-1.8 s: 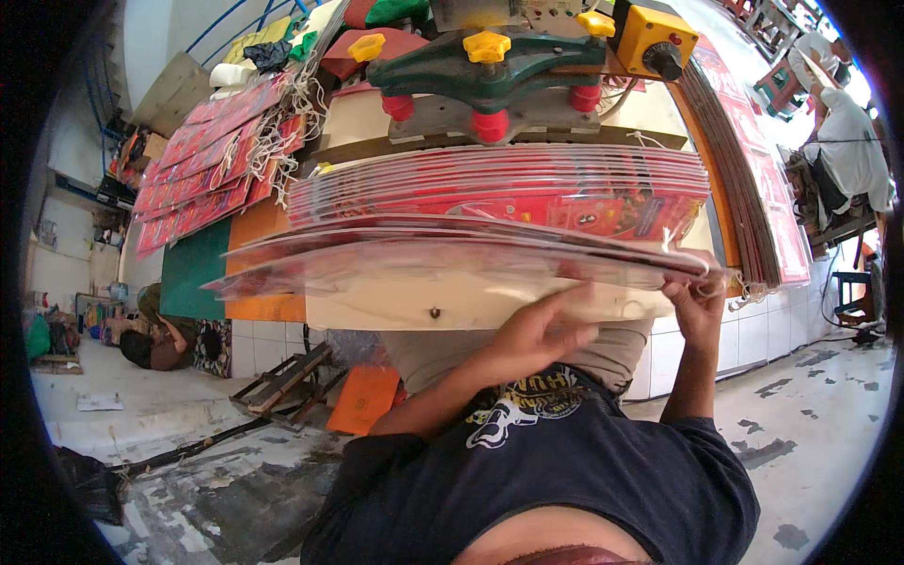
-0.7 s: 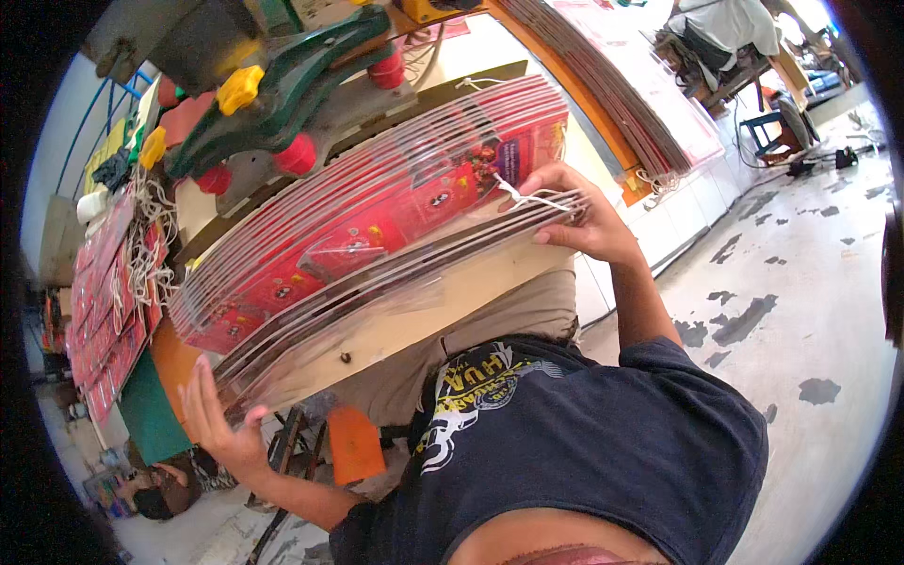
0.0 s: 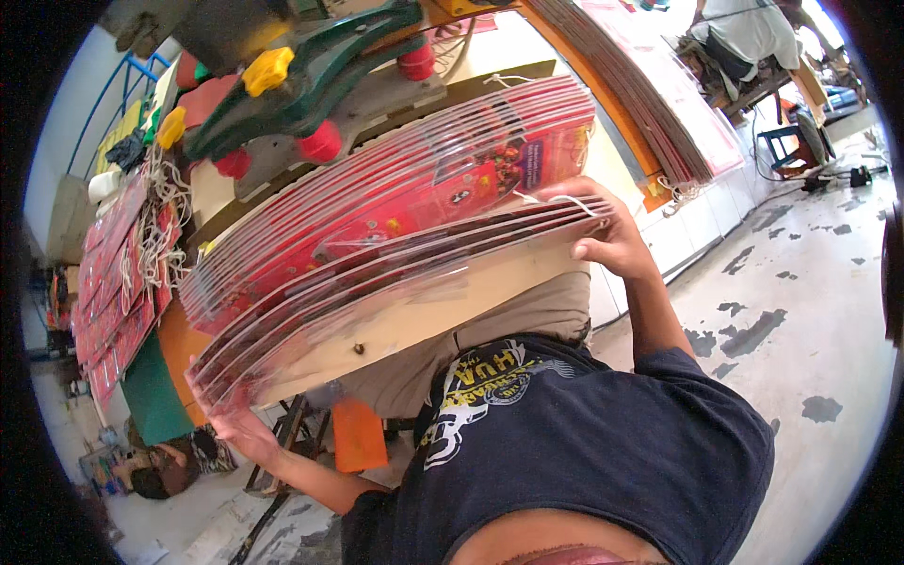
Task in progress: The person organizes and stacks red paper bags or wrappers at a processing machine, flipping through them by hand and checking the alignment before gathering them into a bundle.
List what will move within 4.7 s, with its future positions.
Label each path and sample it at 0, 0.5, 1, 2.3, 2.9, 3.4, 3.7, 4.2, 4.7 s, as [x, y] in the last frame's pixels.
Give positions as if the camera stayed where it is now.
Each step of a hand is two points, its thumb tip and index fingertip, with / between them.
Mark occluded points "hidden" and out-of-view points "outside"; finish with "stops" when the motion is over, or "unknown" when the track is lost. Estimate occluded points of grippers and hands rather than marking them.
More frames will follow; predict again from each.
small bundle of red packaging cards: [388, 275] [379, 288] [431, 417] [419, 235] [390, 248] hidden hidden hidden hidden
large stack of red packaging cards: [381, 195] [381, 195] [381, 195] [381, 195] [378, 203] [405, 212] [408, 236] [391, 219] [389, 211]
left hand: [218, 442]/[187, 371] [194, 420]/[205, 369] [189, 416]/[230, 389] [248, 350]/[210, 329] [256, 344]/[219, 317] [252, 345]/[211, 323] [256, 367]/[238, 345] [235, 342]/[208, 325] [241, 344]/[212, 327]
right hand: [569, 254]/[551, 190] [601, 223]/[566, 210] [657, 239]/[610, 216] [554, 184]/[594, 111] [557, 177]/[590, 92] [562, 186]/[574, 117] [579, 215]/[575, 168] [577, 192]/[579, 139] [578, 184]/[580, 114]

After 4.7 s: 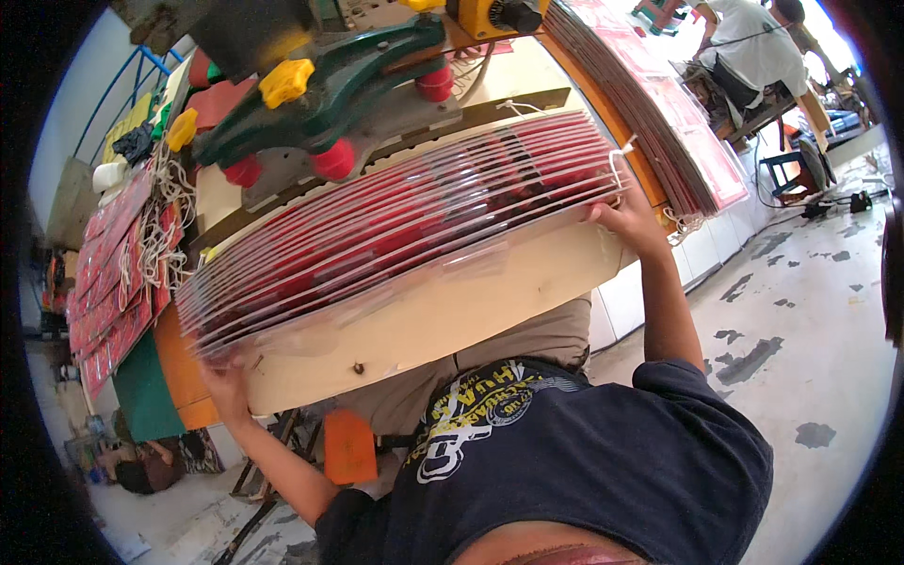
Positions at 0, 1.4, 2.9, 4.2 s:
large stack of red packaging cards: [395, 230] [378, 233] [402, 239] [414, 232]
left hand: [238, 352]/[209, 333] [346, 320]/[257, 221] [339, 303]/[263, 235] [343, 305]/[260, 235]
right hand: [586, 215]/[591, 142] [489, 236]/[475, 127] [492, 242]/[486, 156] [599, 219]/[600, 190]

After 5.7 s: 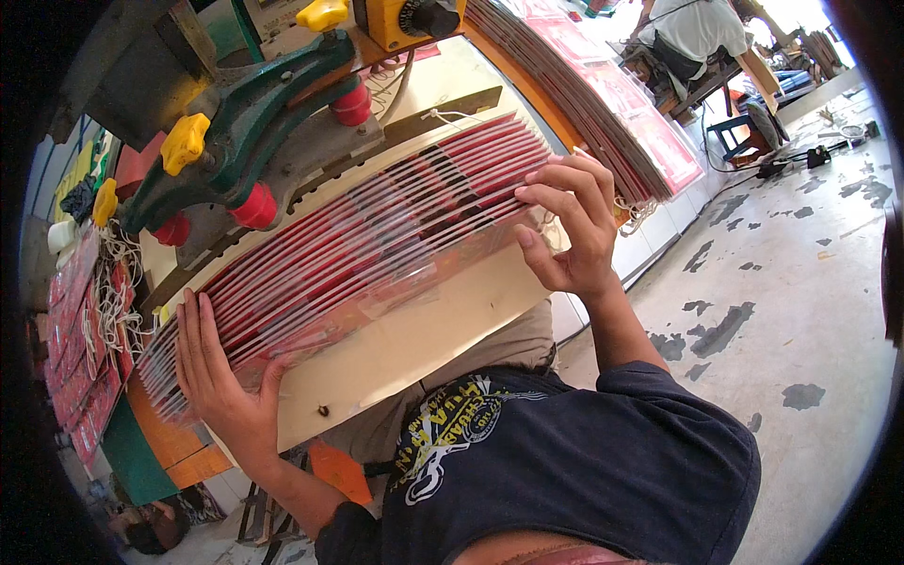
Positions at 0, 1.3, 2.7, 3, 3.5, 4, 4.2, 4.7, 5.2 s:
large stack of red packaging cards: [350, 260] [353, 253] [343, 260] [336, 267] [340, 264] [336, 257] [327, 256] stops
right hand: [526, 226]/[529, 192] [527, 207]/[566, 144] [520, 201]/[524, 159] [542, 203]/[550, 162] [534, 192]/[537, 169] [549, 183]/[547, 121] [564, 175]/[585, 112] [452, 355]/[450, 340] [439, 367]/[433, 355]

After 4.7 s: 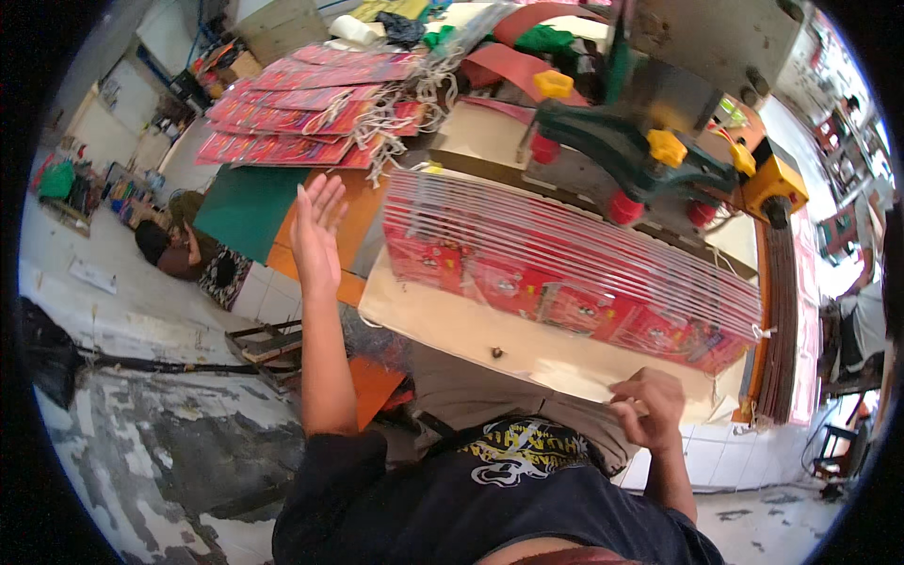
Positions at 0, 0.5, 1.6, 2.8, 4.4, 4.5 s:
bundle of red packaging cards with strings: hidden [296, 121] [306, 108] [268, 150] [277, 138] [277, 137]
left hand: [297, 194]/[321, 178] [258, 120]/[279, 145] [298, 108]/[303, 106] [250, 180]/[262, 172] [276, 141]/[283, 151] [277, 140]/[284, 149]
right hand: [616, 400]/[620, 391] [585, 402]/[591, 391] [587, 395]/[592, 390] stops

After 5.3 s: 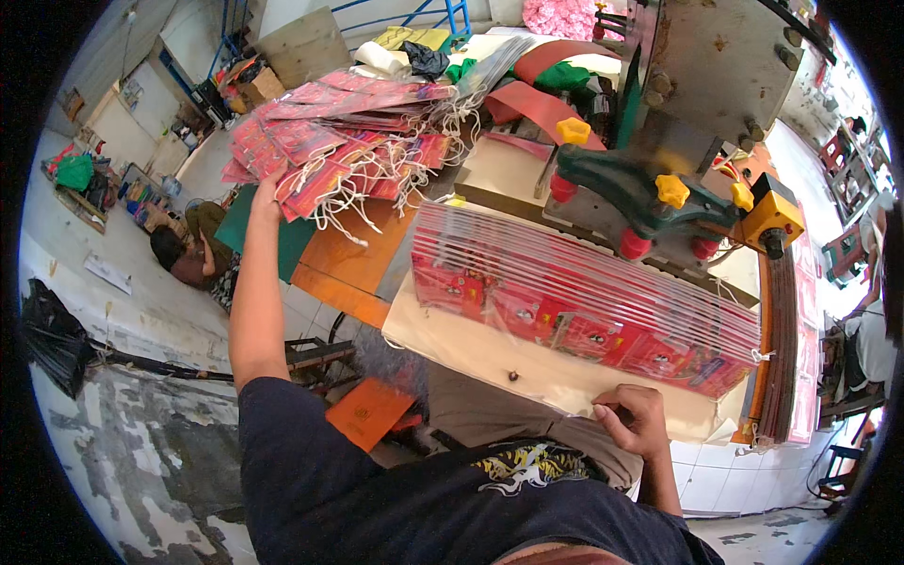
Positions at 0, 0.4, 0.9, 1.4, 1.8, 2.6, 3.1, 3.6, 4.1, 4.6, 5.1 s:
bundle of red packaging cards with strings: [294, 158] [255, 162] [259, 187] [292, 250] [336, 244] [511, 295] [502, 293] [496, 328] [528, 325] [539, 333] [544, 339]
left hand: [285, 161]/[293, 160] [246, 166]/[253, 160] [231, 203]/[246, 191] [258, 322]/[272, 287] [327, 368]/[335, 313] [617, 417]/[634, 384] [643, 408]/[662, 395] [331, 391]/[240, 339] [423, 316]/[358, 244] [432, 339]/[378, 283] [427, 344]/[373, 309]
right hand: [599, 410]/[602, 407] [599, 410]/[600, 405] [596, 410]/[598, 405] [482, 373]/[498, 273] [429, 396]/[445, 287] [674, 435]/[701, 379] [715, 416]/[724, 361] [688, 402]/[697, 360] [705, 403]/[722, 370] [698, 413]/[719, 346] [694, 418]/[719, 351]

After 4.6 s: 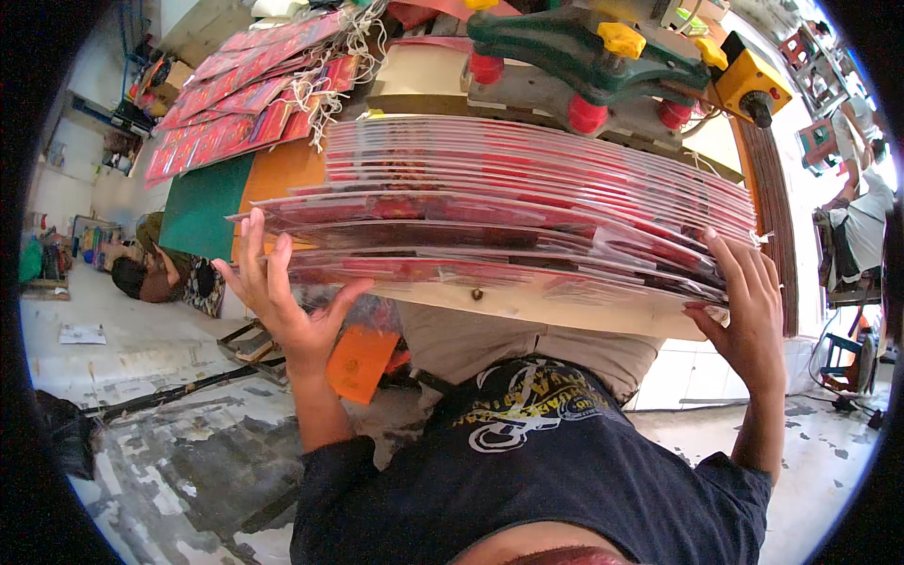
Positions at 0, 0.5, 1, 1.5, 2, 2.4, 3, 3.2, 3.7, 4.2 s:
bundle of red packaging cards with strings: [487, 243] [497, 248] [517, 264] [523, 236] [515, 234] [516, 233] [512, 232] [512, 231] [526, 243] [524, 240]
left hand: [370, 278]/[284, 234] [368, 284]/[292, 265] [354, 313]/[295, 314] [365, 277]/[272, 269] [343, 303]/[308, 299] [333, 326]/[311, 320] [356, 332]/[338, 323] [365, 319]/[347, 309] [382, 315]/[370, 309] [372, 318]/[354, 316]
right hand: [699, 311]/[713, 232] [695, 317]/[714, 238] [701, 315]/[695, 287] [705, 283]/[718, 284] [720, 253]/[725, 258] [719, 253]/[725, 257] [701, 279]/[717, 265] [693, 316]/[716, 270] [687, 361]/[695, 320] [690, 326]/[704, 290]

